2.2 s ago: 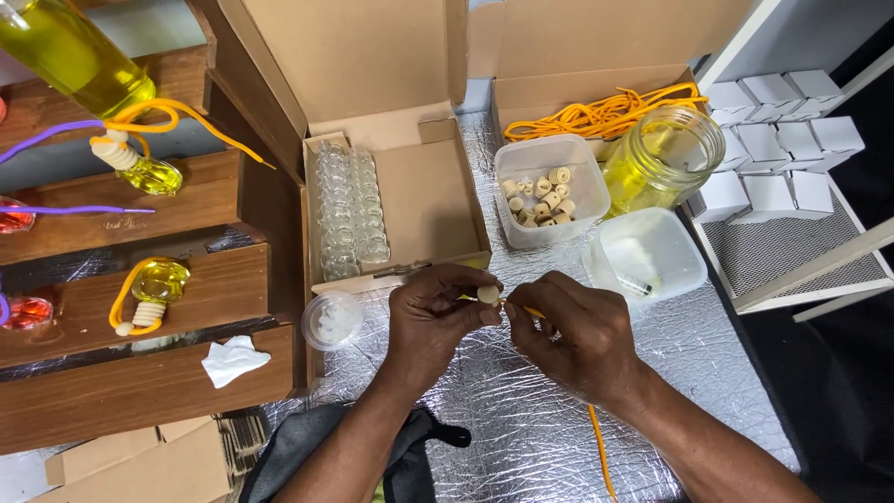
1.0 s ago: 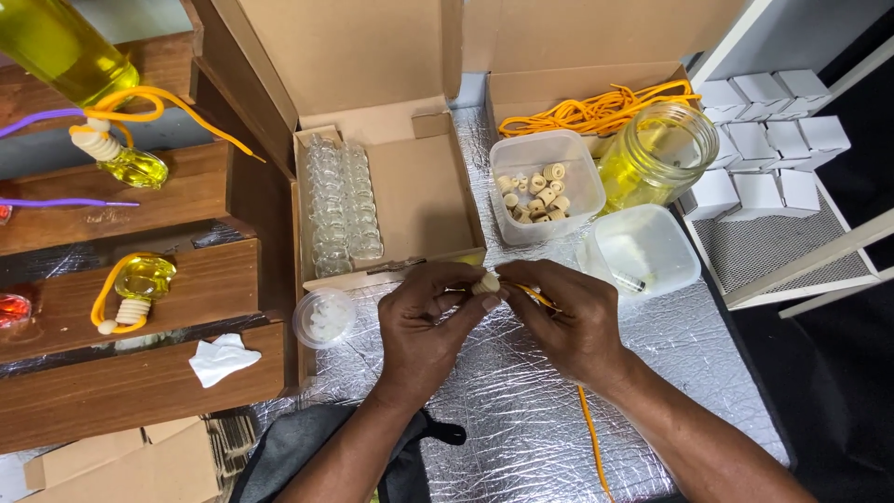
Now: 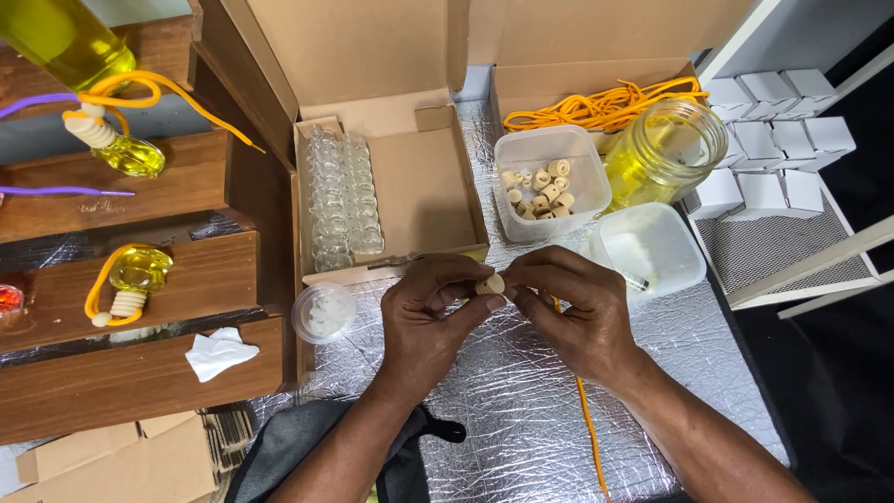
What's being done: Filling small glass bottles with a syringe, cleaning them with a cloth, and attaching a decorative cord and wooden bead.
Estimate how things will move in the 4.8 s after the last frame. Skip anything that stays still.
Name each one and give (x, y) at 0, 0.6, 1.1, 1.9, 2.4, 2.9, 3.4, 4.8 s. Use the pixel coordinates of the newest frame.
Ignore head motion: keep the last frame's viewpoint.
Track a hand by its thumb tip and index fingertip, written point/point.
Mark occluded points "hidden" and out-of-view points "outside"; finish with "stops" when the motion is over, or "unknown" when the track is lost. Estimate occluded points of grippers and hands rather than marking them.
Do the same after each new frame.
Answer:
wooden bottle cap: (492, 285) (495, 289) (496, 286) (500, 288) (506, 281) (537, 266) (593, 241) (480, 284)
orange cord: (581, 388) (580, 384) (583, 382) (573, 359) (573, 354) (573, 334) (504, 278) (512, 337)
left hand: (507, 295)/(488, 271) (509, 302)/(492, 273) (505, 300)/(490, 271) (503, 292)/(491, 275) (488, 281)/(490, 277) (477, 285)/(482, 284) (360, 315)/(366, 317) (482, 294)/(480, 262)
right hand: (508, 285)/(499, 279) (508, 285)/(501, 285) (508, 289)/(502, 280) (508, 292)/(499, 279) (509, 290)/(500, 272) (538, 283)/(529, 264) (586, 250)/(585, 242) (505, 311)/(480, 291)

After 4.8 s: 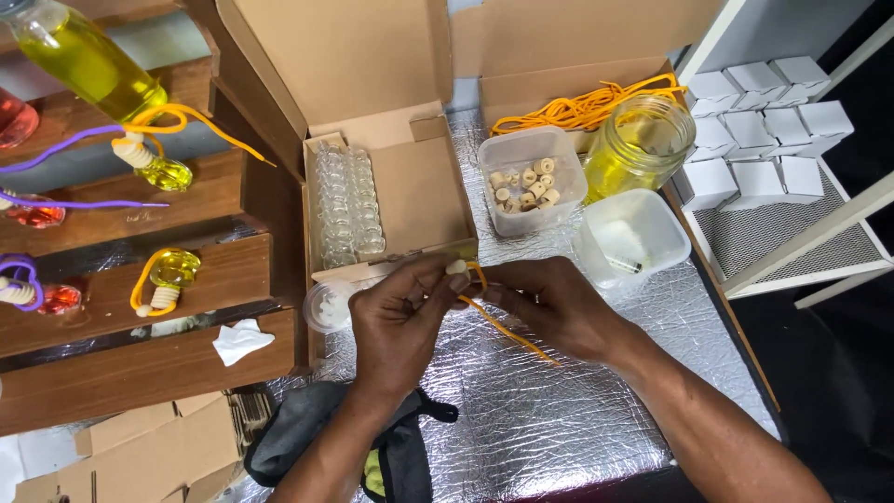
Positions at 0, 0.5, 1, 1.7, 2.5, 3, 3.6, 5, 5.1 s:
wooden bottle cap: (457, 268) (415, 248) (390, 237) (360, 244) hidden hidden hidden hidden hidden
orange cord: (489, 316) (457, 292) (447, 288) (434, 288) (491, 341) (489, 322) (484, 293) (473, 269) (475, 271)
left hand: (458, 277)/(456, 249) (417, 254)/(414, 234) (387, 241)/(384, 225) (369, 239)/(361, 233) (498, 349)/(499, 345) (497, 331)/(500, 336) (468, 306)/(481, 298) (459, 284)/(471, 283) (460, 285)/(472, 284)
right hand: (484, 294)/(462, 277) (468, 309)/(471, 328) (472, 321)/(466, 323) (492, 318)/(487, 334) (502, 347)/(513, 362) (490, 319)/(510, 335) (511, 285)/(495, 274) (585, 183)/(554, 182) (563, 182)/(541, 188)

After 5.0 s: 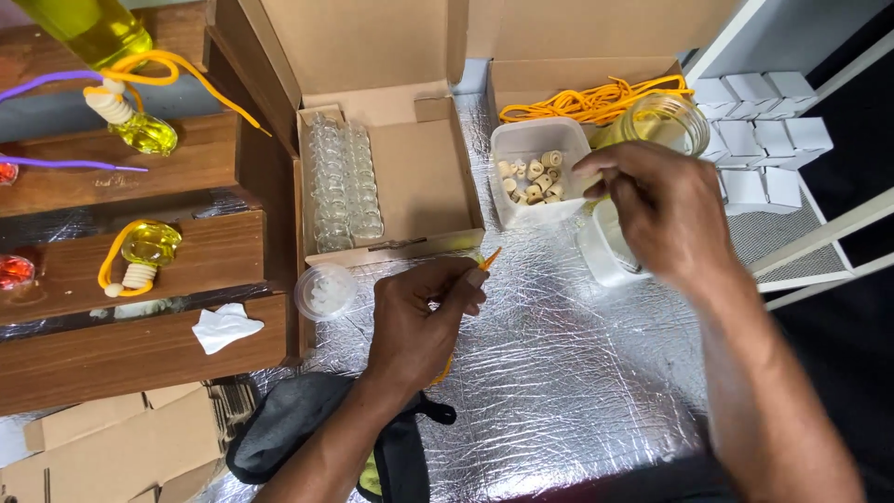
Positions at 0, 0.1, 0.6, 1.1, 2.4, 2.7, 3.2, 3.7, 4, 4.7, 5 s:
orange cord: (487, 261) (491, 263) (487, 267) (487, 266) (484, 260) (484, 258) (495, 266) (504, 274) (500, 274) stops
small round wooden bead: hidden hidden hidden hidden hidden hidden (526, 239) (524, 258) stops
left hand: (473, 276)/(485, 276) (475, 277)/(487, 277) (472, 273)/(485, 280) (471, 277)/(485, 286) (468, 275)/(482, 282) (471, 272)/(482, 281) (481, 277)/(494, 282) (487, 282)/(500, 292) (484, 281)/(498, 288) stops
right hand: (608, 180)/(577, 176) (583, 177)/(559, 182) (540, 175)/(531, 187) (551, 194)/(547, 191) (551, 195)/(547, 184) (545, 177)/(539, 176) (529, 242)/(523, 233) (527, 258)/(525, 251) (524, 263)/(523, 253) stops

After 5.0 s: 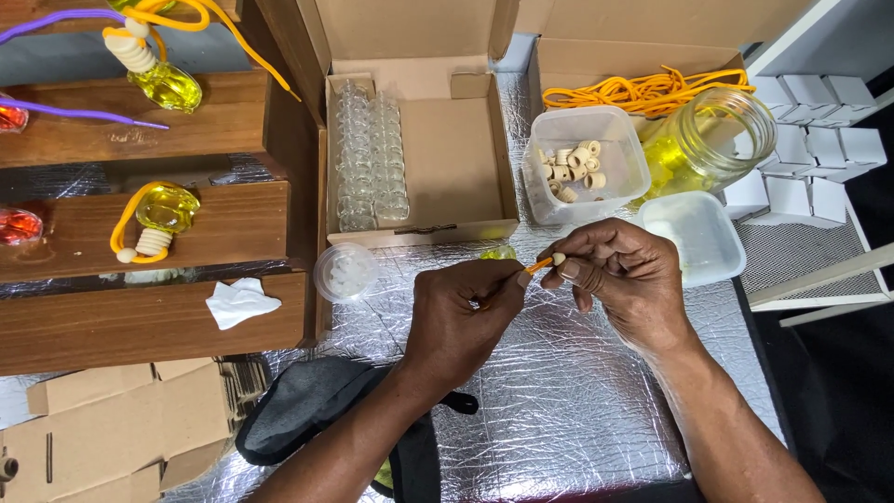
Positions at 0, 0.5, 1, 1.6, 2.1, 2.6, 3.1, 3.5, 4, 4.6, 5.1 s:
orange cord: (536, 265) (536, 270) (538, 275) (485, 365) hidden hidden hidden (561, 282) (630, 250) (677, 243) (570, 335)
small round wooden bead: (559, 258) (555, 261) (545, 275) (540, 277) (540, 294) (547, 295) hidden hidden hidden hidden (537, 322)
left hand: (517, 274)/(530, 279) (519, 276)/(533, 281) (518, 281)/(534, 281) (532, 283)/(538, 263) (542, 297)/(552, 264) (539, 293)/(547, 256) (551, 302)/(559, 280) (542, 292)/(550, 288) (545, 292)/(543, 292) (541, 297)/(537, 305) (540, 323)/(545, 329)
right hand: (561, 264)/(564, 252) (557, 267)/(559, 253) (548, 278)/(549, 261) (541, 282)/(547, 274) (544, 297)/(548, 289) (553, 293)/(556, 290) (561, 295)/(566, 297) (584, 271)/(584, 276) (735, 208)/(732, 219) (839, 186)/(817, 207) (606, 324)/(610, 299)

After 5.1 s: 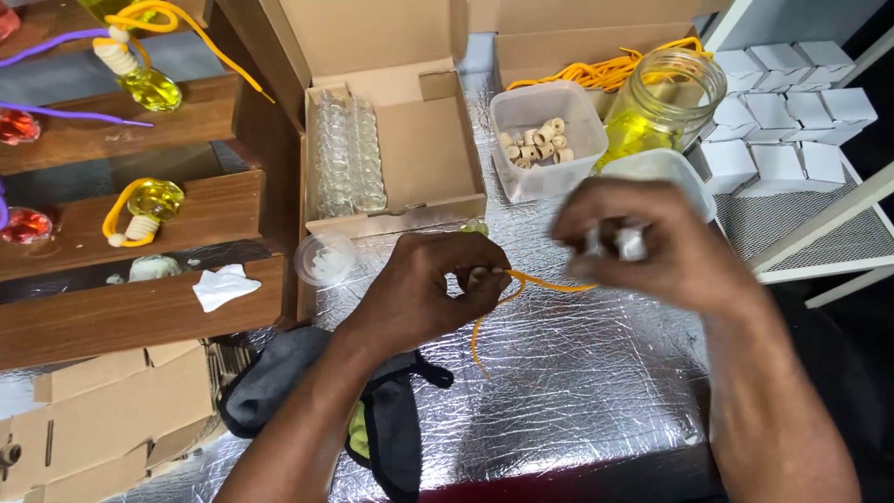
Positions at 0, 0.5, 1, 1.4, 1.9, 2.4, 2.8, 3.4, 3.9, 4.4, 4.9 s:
wooden bottle cap: (478, 277) (483, 262) (491, 257) (497, 256) (488, 252) (484, 250) (493, 252) hidden hidden (495, 246) (494, 240)
orange cord: (531, 281) (536, 280) (570, 302) (556, 284) (554, 283) (571, 284) (567, 292) (524, 249) (532, 254) (547, 238) (552, 234)
small round wooden bead: (497, 271) (502, 256) (511, 257) (516, 247) (515, 241) (514, 243) (508, 250) hidden hidden (509, 239) (512, 235)
left hand: (501, 273)/(505, 277) (511, 272)/(511, 243) (518, 274)/(508, 257) (513, 279)/(514, 242) (504, 266)/(505, 236) (505, 256)/(502, 245) (512, 261)/(515, 238) (504, 255)/(501, 260) (503, 255)/(507, 258) (504, 261)/(512, 234) (499, 249)/(517, 235)
right hand: (568, 269)/(567, 242) (516, 263)/(515, 255) (530, 262)/(532, 275) (530, 246)/(527, 255) (531, 243)/(531, 242) (531, 241)/(525, 240) (524, 250)/(519, 246) (547, 233)/(529, 239) (517, 265)/(511, 249) (514, 245)/(515, 241) (515, 239)/(520, 237)

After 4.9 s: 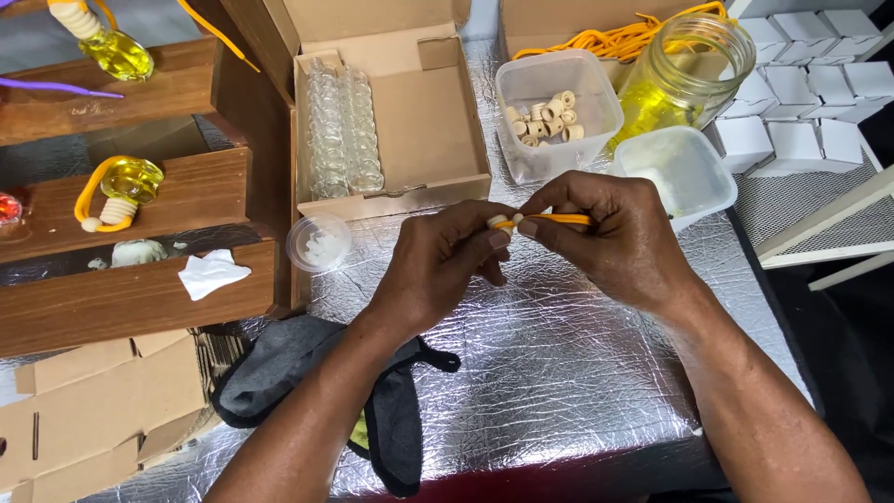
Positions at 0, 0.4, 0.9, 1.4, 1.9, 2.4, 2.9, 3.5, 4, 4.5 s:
wooden bottle cap: (499, 224) (491, 224) (496, 229) (491, 231) (500, 240) (488, 242) (504, 235) (551, 202) (566, 179) (544, 215)
small glass bottle of yellow liquid: (484, 218) (484, 218) (484, 218) (484, 218) (484, 218) (484, 218) (484, 218) (484, 218) (481, 219) (526, 230)
left hand: (503, 234)/(523, 219) (498, 228)/(507, 226) (513, 243)/(510, 183) (513, 239)/(516, 202) (511, 236)/(523, 219) (509, 239)/(514, 221) (507, 240)/(482, 143) (498, 229)/(470, 169) (493, 230)/(483, 206) (536, 237)/(535, 212)
right hand: (521, 223)/(527, 221) (514, 235)/(518, 228) (524, 229)/(513, 214) (527, 225)/(521, 214) (524, 224)/(516, 224) (534, 228)/(524, 217) (516, 237)/(491, 215) (556, 202)/(536, 183) (573, 184)/(552, 161) (554, 215)/(534, 203)

